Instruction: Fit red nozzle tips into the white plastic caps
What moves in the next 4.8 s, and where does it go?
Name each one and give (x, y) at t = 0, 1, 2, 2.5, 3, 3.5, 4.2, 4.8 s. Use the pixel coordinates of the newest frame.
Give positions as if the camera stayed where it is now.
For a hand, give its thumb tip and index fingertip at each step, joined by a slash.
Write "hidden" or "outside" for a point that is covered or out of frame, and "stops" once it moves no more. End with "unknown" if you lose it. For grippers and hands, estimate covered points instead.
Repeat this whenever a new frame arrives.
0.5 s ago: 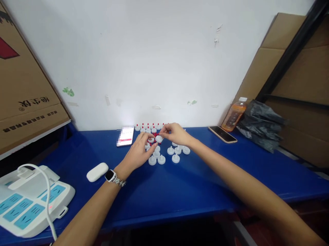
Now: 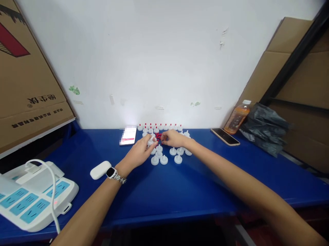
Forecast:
white plastic cap: (152, 141) (158, 144) (158, 146) (165, 128) stops
red nozzle tip: hidden (161, 139) (159, 141) (165, 125) stops
white plastic cap: hidden hidden hidden (176, 135) (176, 135) (179, 135) (153, 139) (150, 140)
left hand: (158, 142)/(155, 143) (162, 147)/(160, 144) (163, 149)/(161, 133) (161, 147)/(160, 146) (159, 147)/(158, 148) (165, 149)/(164, 149) (155, 142)/(151, 143) (156, 143)/(152, 145)
right hand: (163, 142)/(162, 142) (161, 138)/(162, 141) (159, 143)/(160, 146) (167, 126)/(166, 126) (162, 126)/(162, 126) (178, 141)/(178, 142) (159, 138)/(159, 139) (160, 140)/(159, 140)

